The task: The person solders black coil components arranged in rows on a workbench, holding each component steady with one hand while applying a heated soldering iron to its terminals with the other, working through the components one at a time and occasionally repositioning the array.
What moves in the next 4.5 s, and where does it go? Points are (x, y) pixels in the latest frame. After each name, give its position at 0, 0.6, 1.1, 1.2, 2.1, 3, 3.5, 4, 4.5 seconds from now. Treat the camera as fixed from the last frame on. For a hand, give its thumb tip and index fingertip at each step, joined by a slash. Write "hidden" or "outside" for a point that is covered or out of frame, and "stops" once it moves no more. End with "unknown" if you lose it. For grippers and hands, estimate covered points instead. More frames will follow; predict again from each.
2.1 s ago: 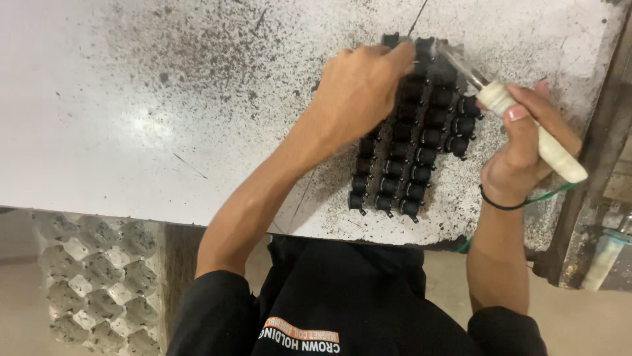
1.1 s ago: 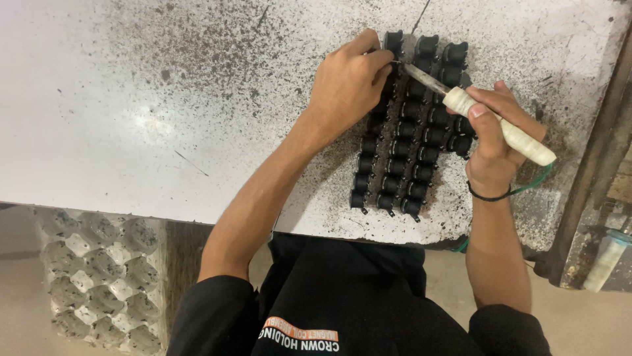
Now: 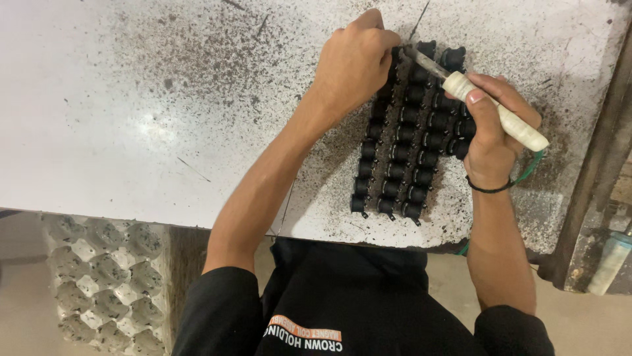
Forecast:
cream-handled soldering iron: (474, 97) (476, 98) (476, 97) (474, 98) (521, 103) (510, 104) (506, 106) (511, 104) (506, 131)
thin solder wire: (404, 44) (401, 48) (400, 47) (400, 47) hidden (432, 53) (428, 52) (429, 52) (428, 61)
left hand: (394, 39)/(403, 37) (393, 36)/(395, 40) (396, 36)/(401, 37) (399, 33)/(403, 34) outside (419, 48)/(424, 47) (420, 46)/(424, 47) (427, 41)/(425, 45) (416, 61)/(426, 51)
right hand: (475, 91)/(470, 78) (483, 87)/(473, 75) (480, 92)/(475, 80) (477, 91)/(474, 76) (526, 95)/(520, 80) (518, 92)/(504, 83) (517, 98)/(510, 88) (512, 100)/(507, 87) (517, 127)/(521, 112)

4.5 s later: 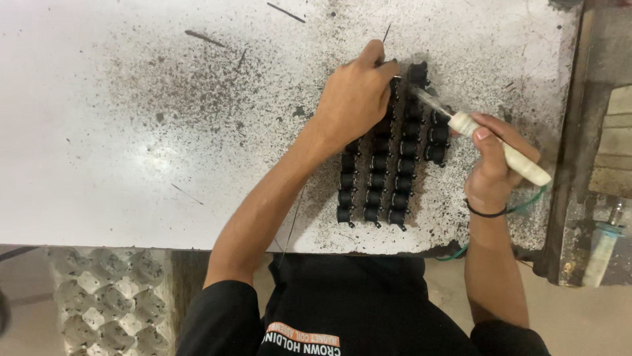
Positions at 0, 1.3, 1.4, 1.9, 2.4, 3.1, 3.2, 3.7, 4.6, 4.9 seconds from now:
cream-handled soldering iron: (477, 134) (473, 134) (466, 135) (467, 135) (466, 157) (461, 156) (461, 155) (460, 157) (487, 164) (452, 179)
thin solder wire: (397, 77) (399, 85) (398, 85) (400, 84) (394, 103) (398, 106) (397, 106) (396, 105) (393, 118) (392, 122)
left hand: (386, 78)/(394, 68) (386, 85)/(390, 85) (387, 84)/(391, 84) (392, 81)/(400, 70) (374, 109)/(388, 98) (383, 108)/(385, 105) (384, 108)/(385, 108) (381, 105)/(390, 103) (383, 103)/(384, 99) (376, 127)/(385, 120)
right hand: (487, 130)/(488, 116) (476, 131)/(481, 118) (475, 130)/(478, 117) (471, 132)/(468, 118) (471, 156)/(469, 144) (467, 154)/(462, 141) (467, 154)/(462, 140) (467, 154)/(463, 143) (490, 170)/(485, 154) (458, 179)/(456, 165)

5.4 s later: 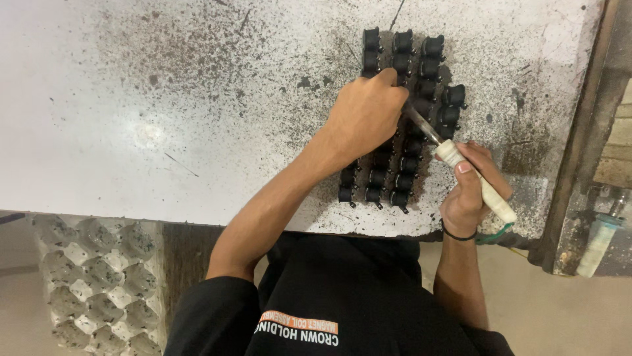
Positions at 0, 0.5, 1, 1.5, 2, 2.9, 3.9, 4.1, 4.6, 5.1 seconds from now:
cream-handled soldering iron: (459, 164) (458, 163) (459, 163) (462, 162) (457, 183) (458, 179) (458, 184) (472, 182) (456, 202) (458, 197)
thin solder wire: (405, 102) (403, 104) (401, 103) (400, 113) (399, 122) (400, 123) hidden hidden (398, 144) (399, 144)
left hand: (391, 105)/(391, 103) (387, 103)/(399, 99) (388, 105)/(394, 103) (393, 99)/(394, 96) (380, 127)/(392, 120) (383, 127)/(394, 124) (386, 126)/(392, 118) (388, 123)/(393, 112) (377, 150)/(386, 143) (381, 154)/(391, 145)
right hand: (465, 166)/(463, 149) (467, 164)/(462, 149) (468, 165)/(465, 149) (469, 162)/(468, 146) (464, 187)/(464, 168) (470, 185)/(466, 168) (465, 188)/(465, 170) (485, 185)/(482, 168) (461, 207)/(461, 188) (467, 202)/(462, 184)

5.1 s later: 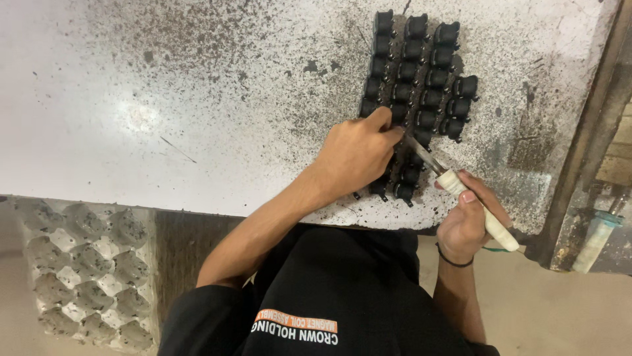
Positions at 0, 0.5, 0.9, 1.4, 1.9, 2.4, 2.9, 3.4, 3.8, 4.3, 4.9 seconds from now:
cream-handled soldering iron: (460, 192) (459, 192) (461, 194) (463, 198) (452, 214) (456, 214) (454, 213) (457, 214) (452, 220) (462, 216) (446, 213)
thin solder wire: (405, 135) (402, 129) (401, 135) (399, 144) (397, 152) (402, 153) (399, 151) (399, 150) (397, 151) (394, 152) (391, 154)
left hand: (386, 145)/(396, 136) (383, 138)/(397, 131) (386, 137)/(393, 133) (387, 138)/(394, 128) (377, 160)/(391, 148) (383, 165)/(389, 155) (381, 159)/(389, 153) (382, 158)/(389, 151) (382, 159)/(387, 153) (382, 158)/(384, 149) (379, 162)/(384, 148)
right hand: (470, 197)/(465, 178) (468, 200)/(466, 180) (469, 201)/(469, 184) (475, 203)/(477, 186) (459, 222)/(460, 201) (462, 221)/(461, 200) (464, 222)/(462, 201) (464, 221)/(465, 205) (458, 222)/(459, 202) (468, 222)/(469, 201) (457, 223)/(455, 201)

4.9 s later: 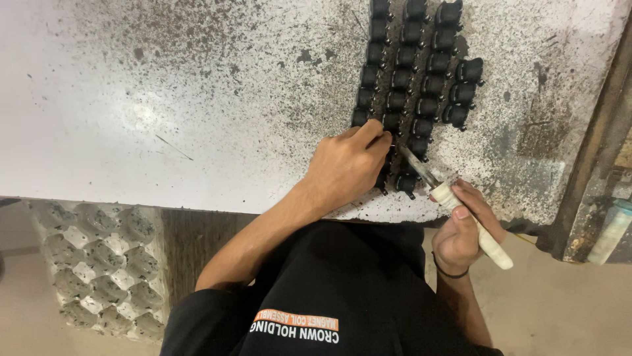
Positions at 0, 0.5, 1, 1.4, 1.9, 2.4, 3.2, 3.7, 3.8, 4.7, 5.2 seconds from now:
cream-handled soldering iron: (452, 204) (454, 207) (453, 208) (451, 209) (452, 229) (449, 230) (448, 226) (457, 224) (450, 228) (450, 248) (445, 249)
thin solder wire: (393, 144) (396, 145) (398, 144) (396, 151) (393, 160) (396, 160) (393, 162) (391, 170) (391, 172) (387, 188) (390, 184)
left hand: (381, 153)/(385, 138) (378, 154)/(389, 141) (379, 150)/(386, 145) (378, 150)/(386, 145) (368, 173)/(384, 156) (376, 179)/(382, 169) (373, 174)/(385, 159) (378, 172)/(384, 159) (379, 173)/(385, 159) (365, 195)/(380, 181) (372, 199)/(381, 182)
right hand: (464, 214)/(462, 191) (460, 214)/(461, 194) (458, 214)/(459, 193) (457, 215)/(457, 194) (459, 238)/(459, 215) (453, 237)/(453, 216) (459, 232)/(456, 211) (459, 234)/(459, 212) (459, 233)/(459, 211) (456, 255)/(457, 234) (451, 255)/(452, 236)

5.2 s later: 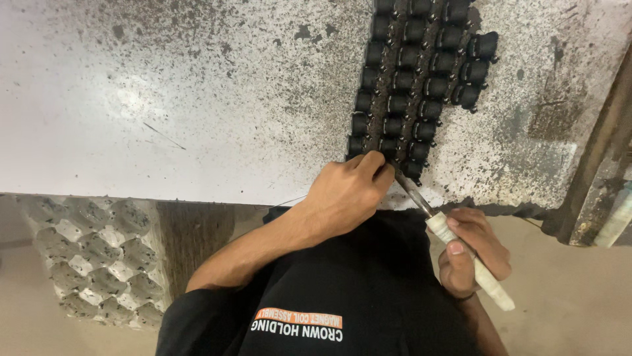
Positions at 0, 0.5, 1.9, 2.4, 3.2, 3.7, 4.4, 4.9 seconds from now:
cream-handled soldering iron: (450, 237) (457, 230) (446, 239) (526, 250) (423, 243) (499, 254) outside (631, 185)
thin solder wire: (393, 171) (392, 170) hidden (355, 210) (350, 177) (376, 201) (419, 244) (472, 250)
left hand: (374, 187)/(384, 169) (370, 182)/(384, 165) (376, 178)/(380, 169) (347, 202)/(361, 196) (338, 177)/(349, 165) (344, 173)/(356, 161) (406, 229)/(432, 230) (456, 243)/(489, 242)
right hand: (456, 244)/(458, 224) (466, 236)/(461, 216) (446, 243)/(449, 226) (546, 256)/(542, 238) (422, 243)/(424, 222) (506, 266)/(503, 252) outside outside

